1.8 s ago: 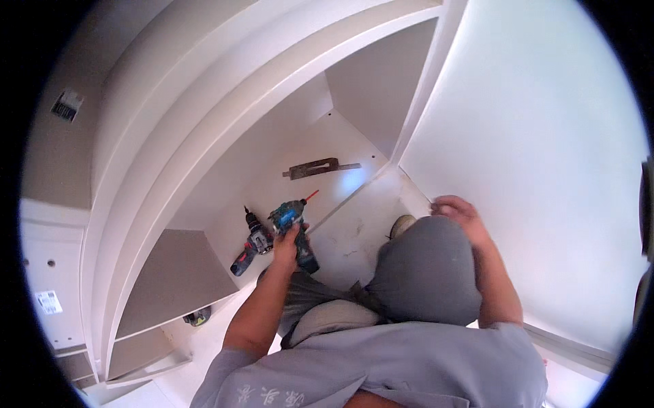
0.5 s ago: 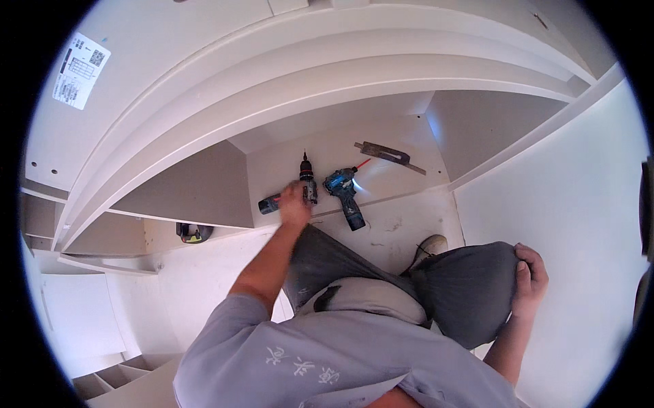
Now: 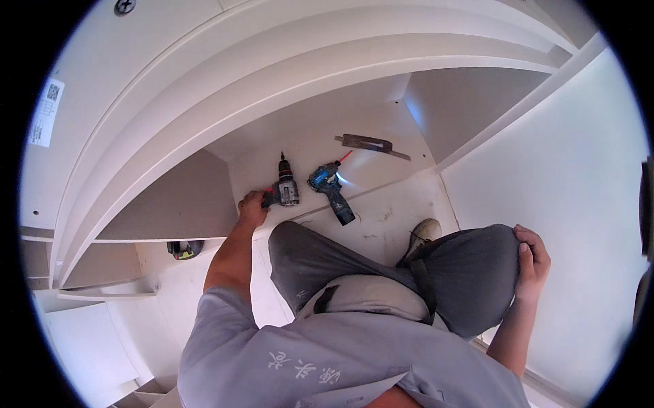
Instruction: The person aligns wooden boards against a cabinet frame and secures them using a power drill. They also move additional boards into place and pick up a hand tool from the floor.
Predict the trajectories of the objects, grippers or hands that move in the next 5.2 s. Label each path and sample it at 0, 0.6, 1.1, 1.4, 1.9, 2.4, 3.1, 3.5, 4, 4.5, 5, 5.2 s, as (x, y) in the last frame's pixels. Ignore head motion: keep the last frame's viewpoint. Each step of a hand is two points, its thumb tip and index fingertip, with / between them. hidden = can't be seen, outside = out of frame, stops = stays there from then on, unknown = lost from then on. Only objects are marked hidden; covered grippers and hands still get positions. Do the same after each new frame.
grey and red cordless drill: (281, 192) (268, 198) stops
left hand: (268, 212)/(263, 193) (268, 271)/(256, 256) (265, 282)/(255, 264) (270, 268)/(267, 260) (273, 257)/(272, 248) (273, 264)/(267, 252) (264, 269)/(258, 259) (263, 279)/(256, 264) (256, 300)/(247, 283) (253, 311)/(245, 297) stops
right hand: (524, 246)/(519, 236) (424, 177)/(426, 174) (396, 234)/(392, 235) (408, 228)/(404, 226) (452, 242)/(434, 241) unknown

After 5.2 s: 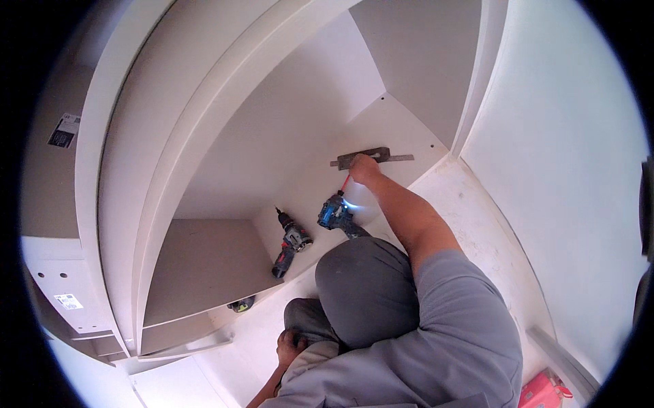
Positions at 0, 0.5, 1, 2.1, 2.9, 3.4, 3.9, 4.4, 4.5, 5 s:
left hand: (304, 341)/(297, 332) (303, 339)/(296, 330) (311, 340)/(302, 332) (317, 326)/(308, 316) (318, 308)/(311, 293) (310, 323)/(302, 312) (310, 327)/(304, 319) (297, 324)/(293, 318) (292, 324)/(287, 316) (278, 313)/(273, 307)
right hand: (353, 172)/(354, 171) (344, 172)/(346, 172) (350, 176)/(347, 172) (366, 162)/(370, 165) (370, 296)/(371, 267) (359, 278)/(366, 249) (355, 286)/(360, 257) (359, 298)/(370, 272) (357, 301)/(368, 275) unknown

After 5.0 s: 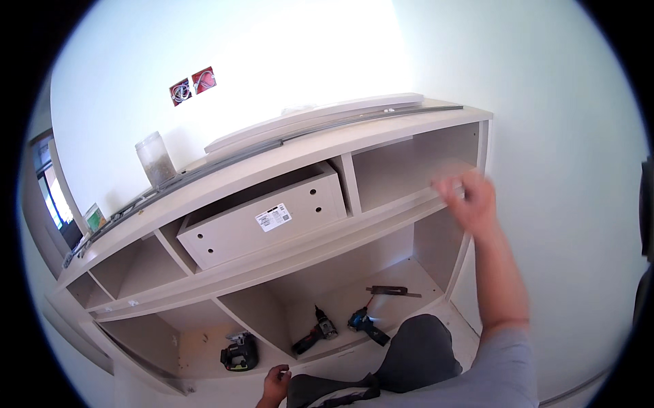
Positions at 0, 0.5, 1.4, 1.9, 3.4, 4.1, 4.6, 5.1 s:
narrow beige board with label: (312, 112) (305, 121) (330, 79) (400, 171) (462, 166) (467, 207) (457, 224) (447, 234)
left hand: (289, 374)/(287, 369) (297, 391)/(293, 386) (300, 355)/(302, 350) (437, 204)/(424, 188) (471, 162)/(454, 160) (473, 165)/(457, 157) (466, 199)/(455, 180) (457, 225)/(443, 223)
right hand: (436, 190)/(435, 185) (379, 112)/(385, 93) (437, 103)/(444, 60) (435, 291)/(468, 258) (450, 251)/(463, 231) (442, 263)/(464, 243) (441, 271)/(459, 253) (438, 287)/(455, 268)

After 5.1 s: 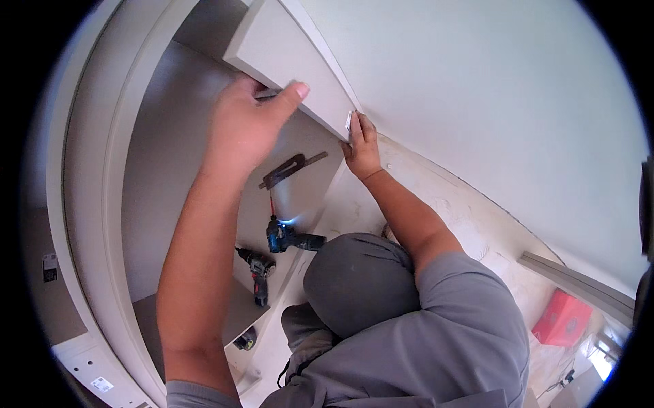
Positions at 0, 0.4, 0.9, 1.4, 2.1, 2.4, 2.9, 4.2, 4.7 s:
narrow beige board with label: (307, 71) (315, 78) (323, 75) (334, 72) (336, 69) (339, 67) (352, 65) (347, 68) (338, 65)
left hand: (304, 87)/(275, 88) (314, 88)/(294, 103) (320, 92)/(302, 101) (325, 95)/(309, 103) (327, 96)/(311, 106) (328, 97)/(311, 106) (334, 95)/(317, 100) (341, 114)/(321, 130) (341, 112)/(323, 127)
right hand: (341, 144)/(353, 113) (368, 155)/(373, 139) (361, 155)/(370, 136) (356, 154)/(368, 135) (355, 153)/(362, 140) (356, 154)/(364, 140) (352, 155)/(370, 133) (352, 154)/(370, 132) (351, 155)/(366, 135)

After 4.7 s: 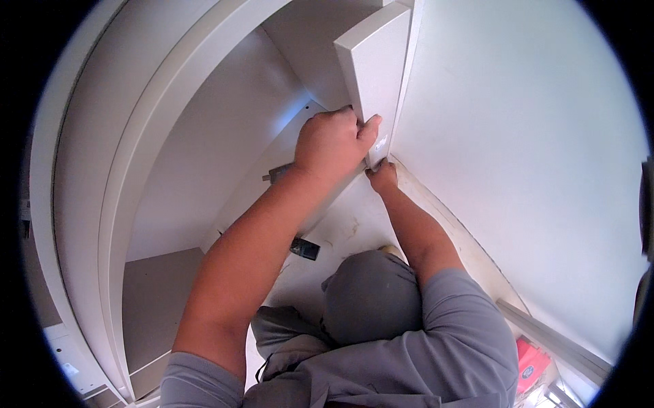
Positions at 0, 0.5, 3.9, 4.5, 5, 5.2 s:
blue impact driver with red bit: (301, 247) (301, 247) (345, 191) (337, 193) (342, 188) (341, 189)
narrow beige board with label: (377, 82) (412, 221) hidden hidden hidden (408, 261)
left hand: (376, 123)/(352, 134) (400, 263)/(392, 250) (350, 186)/(355, 188) (338, 188)/(345, 187) (342, 183)/(351, 184) (342, 183)/(351, 184)
right hand: (364, 175)/(383, 159) (396, 253)/(416, 212) unknown

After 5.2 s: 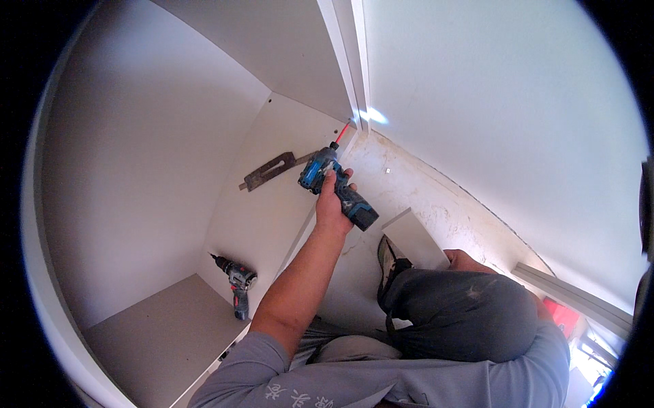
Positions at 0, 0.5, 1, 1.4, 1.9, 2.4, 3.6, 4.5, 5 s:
blue impact driver with red bit: (329, 178) (329, 178) (327, 179) (326, 178) (329, 176) (308, 226) (293, 360) (275, 358) (271, 360)
narrow beige board with label: (419, 243) (420, 243) (422, 242) (422, 241) (423, 241) (414, 240) (382, 71) (297, 92) (315, 60)
left hand: (329, 172)/(339, 171) (329, 171)/(341, 171) (328, 170)/(340, 171) (328, 170)/(339, 172) (330, 168)/(341, 171) (310, 223)/(320, 224) (304, 368)/(300, 364) (292, 364)/(291, 364) (290, 365)/(288, 366)
right hand: (434, 276)/(434, 264) (435, 276)/(433, 264) (436, 276)/(434, 263) (436, 275)/(433, 263) (436, 276)/(434, 262) (433, 274)/(429, 259) (372, 95)/(386, 90) (330, 143)/(357, 116) (327, 121)/(367, 102)

